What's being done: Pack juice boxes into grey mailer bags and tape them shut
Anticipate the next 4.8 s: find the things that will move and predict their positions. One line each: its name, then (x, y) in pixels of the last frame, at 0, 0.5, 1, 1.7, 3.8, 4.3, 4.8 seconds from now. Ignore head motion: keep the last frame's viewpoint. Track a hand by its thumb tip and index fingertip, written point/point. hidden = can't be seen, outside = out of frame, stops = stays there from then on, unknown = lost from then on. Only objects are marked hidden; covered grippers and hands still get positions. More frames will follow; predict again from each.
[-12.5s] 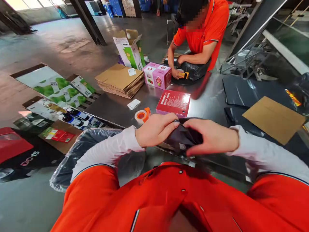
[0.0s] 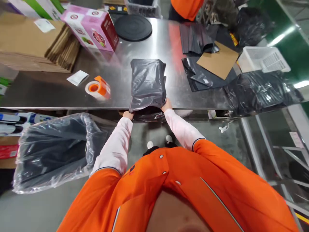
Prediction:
right hand: (160, 107)/(165, 100) (167, 104)/(166, 101) (156, 101)/(161, 84) (170, 120)/(175, 121) (174, 109)/(174, 114) (177, 109)/(175, 112) (177, 108)/(175, 109)

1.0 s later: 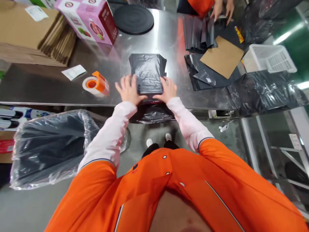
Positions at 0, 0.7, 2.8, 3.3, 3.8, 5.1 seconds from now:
left hand: (143, 99)/(133, 78) (173, 117)/(175, 117) (88, 128)/(92, 125) (126, 110)/(133, 107) (124, 109)/(123, 109) unknown
right hand: (157, 100)/(163, 82) (171, 119)/(176, 121) (175, 108)/(174, 113) (178, 109)/(176, 111) (178, 107)/(176, 108) unknown

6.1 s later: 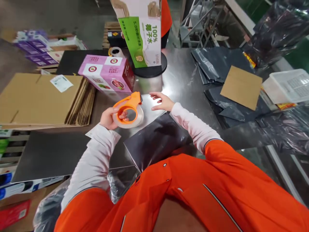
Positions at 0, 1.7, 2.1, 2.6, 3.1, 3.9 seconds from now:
grey mailer bag: (155, 140) (157, 138) (160, 138) (165, 138) (169, 138) (149, 143)
orange tape dispenser: (128, 112) hidden (118, 184) (140, 187) (141, 140) (133, 169)
right hand: (150, 110)/(148, 95) (164, 109)/(165, 117) unknown

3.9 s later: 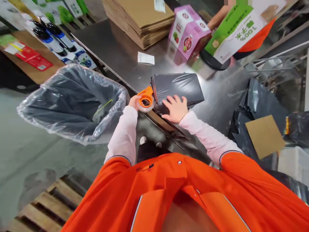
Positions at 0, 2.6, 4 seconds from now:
grey mailer bag: (177, 91) (184, 101) (185, 103)
orange tape dispenser: (145, 100) (177, 64) (141, 117)
left hand: (143, 93)/(146, 93) (173, 55)/(180, 60) (141, 113)/(142, 113)
right hand: (157, 110)/(158, 95) (189, 69)/(194, 61) (203, 121)/(199, 112)

